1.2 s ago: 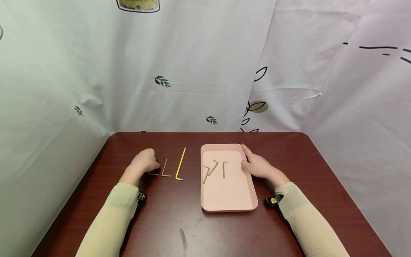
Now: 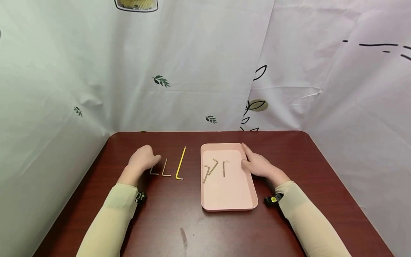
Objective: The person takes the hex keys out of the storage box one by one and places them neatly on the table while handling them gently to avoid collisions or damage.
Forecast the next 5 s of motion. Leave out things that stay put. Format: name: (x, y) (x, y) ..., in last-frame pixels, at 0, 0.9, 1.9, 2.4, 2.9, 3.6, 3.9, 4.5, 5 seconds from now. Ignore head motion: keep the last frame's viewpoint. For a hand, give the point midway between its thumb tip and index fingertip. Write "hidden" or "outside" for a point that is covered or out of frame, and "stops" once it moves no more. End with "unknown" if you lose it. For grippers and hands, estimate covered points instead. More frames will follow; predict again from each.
left hand: (149, 160) (159, 157) (174, 155) (180, 155) (188, 155) (197, 159) (200, 160) (207, 161) (211, 161)

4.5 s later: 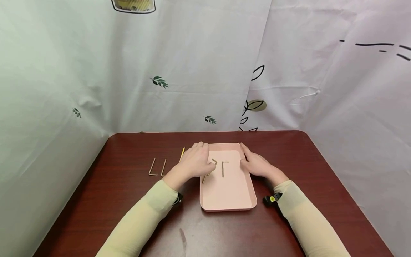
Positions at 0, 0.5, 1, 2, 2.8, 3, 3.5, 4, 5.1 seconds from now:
left hand: (205, 161) (210, 161) (216, 162) (220, 164) (223, 169) stops

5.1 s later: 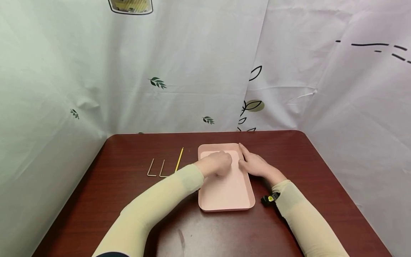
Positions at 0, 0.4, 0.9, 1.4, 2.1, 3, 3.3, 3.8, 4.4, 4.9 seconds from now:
small silver hex key: hidden hidden (227, 168) (227, 166) (224, 156) (224, 154) (223, 154) (220, 152) (214, 150) (208, 149)
left hand: (221, 170) (223, 168) (222, 171) (223, 169) (220, 159) (220, 155) (218, 156) (214, 155) (208, 153) (201, 152)

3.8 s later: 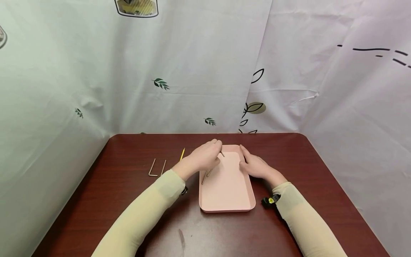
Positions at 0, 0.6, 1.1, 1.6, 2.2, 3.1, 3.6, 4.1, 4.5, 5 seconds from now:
small silver hex key: (222, 153) (216, 151) (210, 150) (203, 149) (193, 149) (181, 147) (175, 147) (170, 148) (164, 147) (160, 148)
left hand: (215, 156) (210, 154) (202, 153) (196, 152) (185, 153) (175, 151) (168, 152) (163, 152) (157, 152) (152, 153)

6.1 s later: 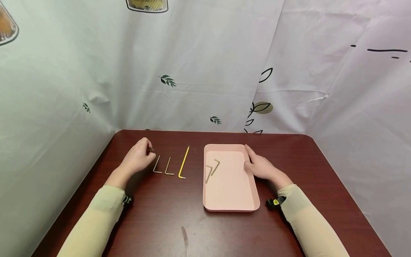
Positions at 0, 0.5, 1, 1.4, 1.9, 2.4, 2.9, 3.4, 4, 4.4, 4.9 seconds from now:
small silver hex key: (151, 149) (149, 151) (148, 152) (147, 153) (146, 155) (147, 159) stops
left hand: (145, 152) (143, 153) (142, 155) (142, 156) (141, 158) (139, 160) (137, 163) stops

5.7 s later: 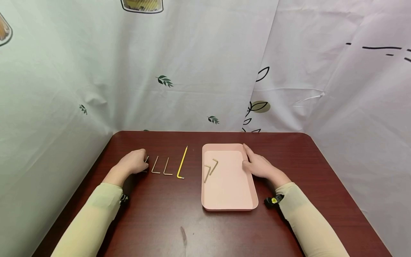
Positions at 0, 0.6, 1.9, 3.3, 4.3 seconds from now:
left hand: (138, 165) (143, 159) (152, 157) (168, 155) (176, 156)

